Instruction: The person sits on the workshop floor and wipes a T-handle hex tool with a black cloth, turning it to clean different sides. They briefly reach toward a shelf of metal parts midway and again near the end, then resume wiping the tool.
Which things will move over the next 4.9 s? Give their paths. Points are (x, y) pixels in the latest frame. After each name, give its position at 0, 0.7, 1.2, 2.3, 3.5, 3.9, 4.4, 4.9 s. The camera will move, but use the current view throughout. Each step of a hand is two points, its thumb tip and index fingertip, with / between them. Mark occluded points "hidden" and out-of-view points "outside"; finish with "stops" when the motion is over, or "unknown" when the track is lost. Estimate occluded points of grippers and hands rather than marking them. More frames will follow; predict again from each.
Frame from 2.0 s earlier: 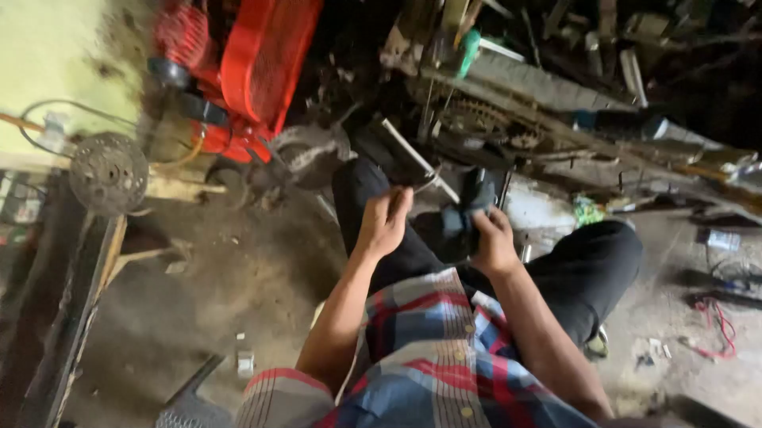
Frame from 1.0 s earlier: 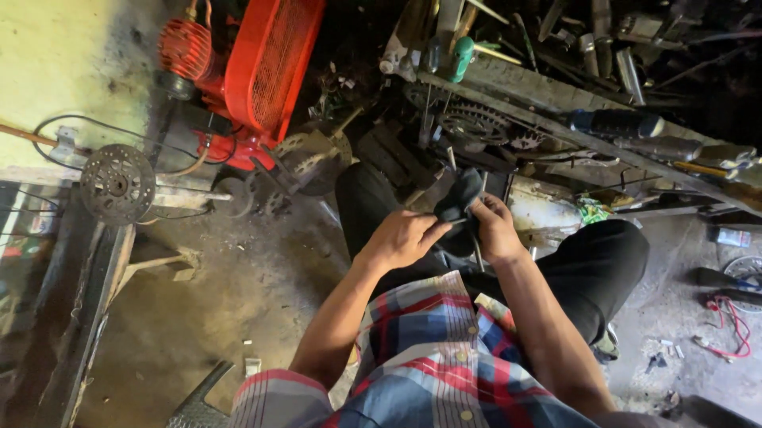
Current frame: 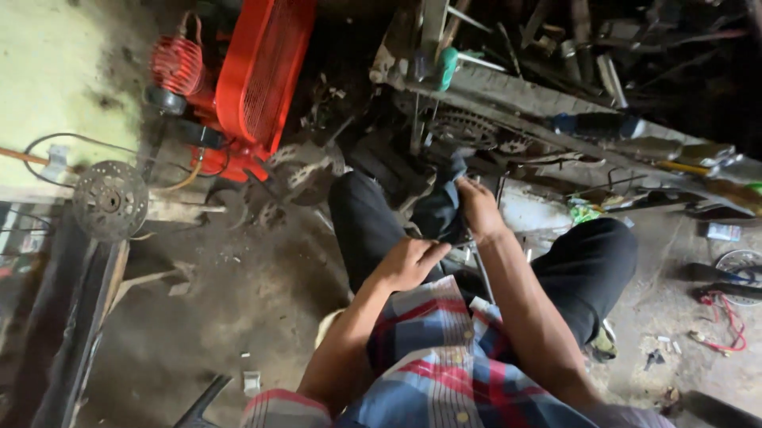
black cloth: (439, 207) (457, 219) (468, 229) (429, 198) (445, 198) (460, 196) (461, 203) (437, 224)
large T-handle wrench: (464, 241) (399, 185) (411, 163) (420, 232) (411, 204) (395, 190) (410, 185) (408, 162)
left hand: (446, 247)/(436, 258) (389, 194)/(395, 219) (399, 173)/(405, 196) (421, 217)/(420, 223) (431, 223)/(433, 228) (400, 214)/(391, 237) (408, 208)/(394, 228) (406, 194)/(405, 200)
right hand: (459, 178)/(447, 177) (469, 202)/(457, 201) (480, 216)/(471, 217) (449, 207)/(436, 188) (444, 212)/(450, 193) (465, 204)/(467, 208) (471, 201)/(461, 198) (442, 198)/(431, 209)

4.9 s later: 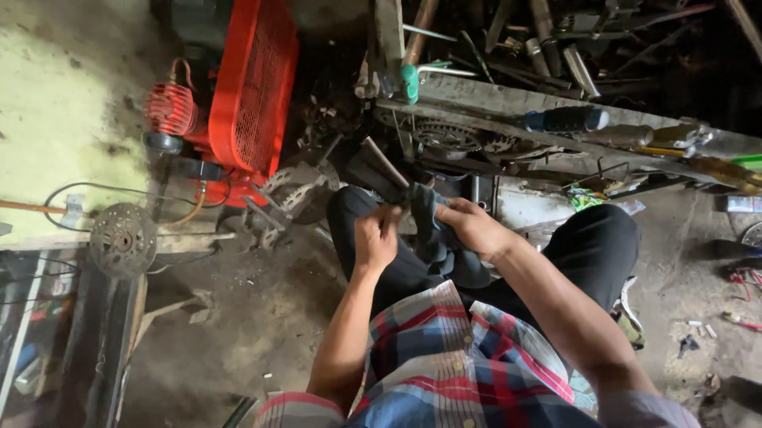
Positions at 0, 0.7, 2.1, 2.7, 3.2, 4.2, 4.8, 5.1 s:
black cloth: (433, 232) (461, 220) (440, 218) (436, 218) (456, 248) (447, 221) (467, 191) (479, 193)
large T-handle wrench: (395, 176) (413, 202) (372, 192) (407, 176) (436, 197) (420, 162) (426, 192) (425, 200)
left hand: (397, 208)/(398, 212) (398, 205)/(393, 220) (360, 188)/(370, 204) (407, 200)/(407, 195) (429, 212)/(423, 207) (412, 171)/(381, 172) (428, 215)/(429, 206) (421, 224)/(423, 216)
right hand: (434, 206)/(425, 217) (473, 198)/(462, 198) (445, 214)/(439, 216) (431, 205)/(424, 207) (461, 217)/(448, 218) (446, 229)/(446, 233) (475, 191)/(470, 195) (502, 174)/(496, 170)

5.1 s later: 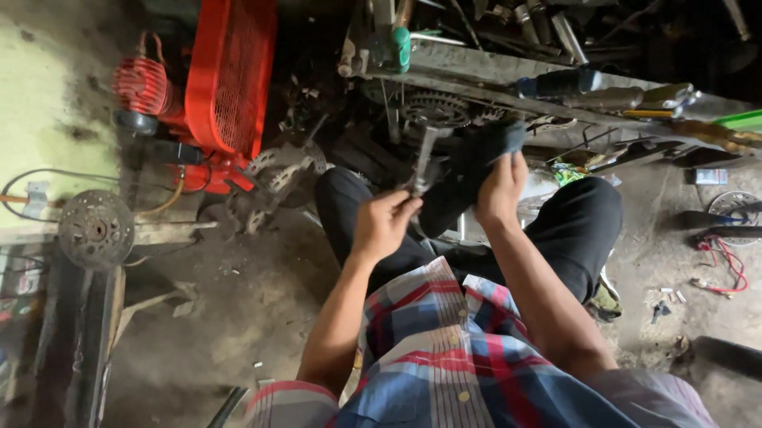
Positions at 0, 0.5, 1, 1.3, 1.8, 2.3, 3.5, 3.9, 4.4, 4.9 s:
black cloth: (473, 170) (449, 177) (455, 176) (453, 178) (457, 176) (458, 174) (450, 184) (449, 185) stops
large T-handle wrench: (419, 178) (415, 187) outside outside outside outside hidden hidden hidden hidden
left hand: (416, 202)/(417, 194) (415, 204)/(419, 201) outside outside outside outside outside outside outside outside
right hand: (495, 149)/(489, 146) (455, 198)/(453, 184) (459, 190)/(465, 182) (456, 190)/(459, 173) (457, 187)/(459, 178) (458, 186)/(462, 177) (453, 196)/(453, 183) (450, 197)/(452, 185) (448, 196)/(448, 184) (445, 199)/(446, 188)

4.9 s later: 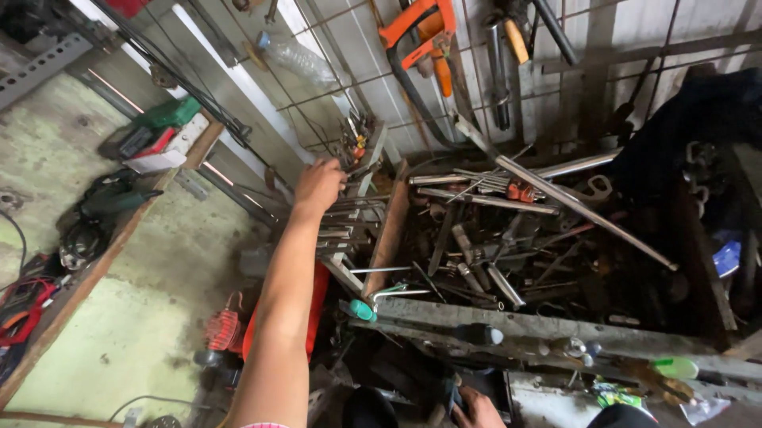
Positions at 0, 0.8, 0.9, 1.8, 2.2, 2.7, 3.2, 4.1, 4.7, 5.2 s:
black cloth: (452, 395) (451, 398) (451, 399) (430, 419) (429, 423) outside (438, 416) (458, 408) (453, 417) (448, 416)
small T-handle wrench: (355, 174) (294, 211) (306, 250) (415, 405) (416, 420) (414, 411) (419, 411) (416, 373) (411, 379) (425, 391)
left hand: (341, 186)/(344, 182) (263, 214)/(264, 213) (271, 256)/(272, 244) (414, 404)/(413, 400) outside/(415, 416) (423, 390)/(423, 377) (424, 418)/(419, 407) (401, 375)/(405, 375) (411, 385)/(413, 366) (425, 392)/(431, 387)
right hand: (451, 404)/(453, 391) (451, 394)/(443, 376) (452, 394)/(444, 378) (428, 427)/(428, 408) (430, 427)/(431, 423) outside/(427, 415) (442, 425)/(450, 416) (461, 400)/(456, 397) (449, 409)/(446, 408) (443, 409)/(440, 408)

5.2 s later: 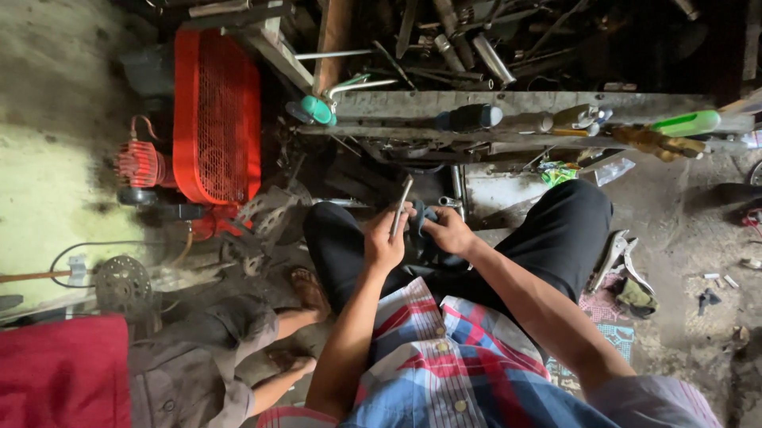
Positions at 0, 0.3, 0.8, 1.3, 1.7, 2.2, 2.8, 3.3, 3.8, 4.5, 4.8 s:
black cloth: (423, 226) (443, 202) (426, 218) (434, 218) (438, 212) (429, 229) (429, 218) (432, 221) (430, 223) (425, 218) (421, 240)
small T-handle wrench: (401, 209) (404, 207) (413, 233) (418, 230) (420, 227) (403, 213) (399, 203) (396, 225) (399, 213) (415, 219) (410, 229)
left hand: (402, 210)/(407, 205) (402, 220)/(409, 213) (421, 234)/(417, 227) (428, 228)/(424, 230) (424, 230)/(419, 236) (408, 228)/(405, 241) (397, 220)/(401, 236) (393, 222)/(398, 239) (395, 222)/(399, 240) (428, 238)/(429, 242) (419, 213)/(404, 217)
right hand: (417, 221)/(414, 222) (442, 194)/(439, 196) (426, 216)/(427, 209) (435, 204)/(428, 209) (438, 202)/(431, 199) (424, 221)/(426, 225) (427, 216)/(431, 224) (427, 218)/(424, 213) (429, 211)/(427, 217) (428, 226)/(427, 218) (421, 244)/(416, 232)

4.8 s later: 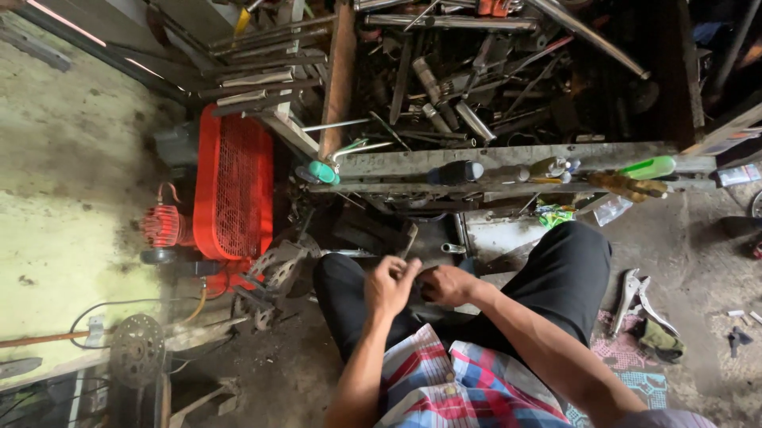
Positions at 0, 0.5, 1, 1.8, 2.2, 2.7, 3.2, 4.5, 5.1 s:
black cloth: (424, 289) (417, 293) (424, 264) (425, 265) (432, 268) (422, 271) (420, 266) (412, 280) (405, 297)
small T-handle wrench: (412, 278) (390, 293) (417, 284) (400, 269) (400, 265) (406, 281) (409, 285) (409, 278) (382, 276)
left hand: (418, 262)/(406, 267) (385, 294)/(392, 283) (430, 301)/(426, 303) (401, 278)/(409, 287) (396, 276)/(405, 285) (401, 285)/(402, 296) (405, 283)/(408, 294) (427, 289)/(426, 287) (382, 267)/(388, 268)
right hand: (423, 293)/(418, 282) (421, 293)/(415, 288) (425, 266)/(423, 264) (426, 268)/(423, 262) (429, 264)/(424, 265) (427, 279)/(418, 269) (425, 266)/(415, 260) (420, 295)/(420, 278) (418, 311)/(406, 298)

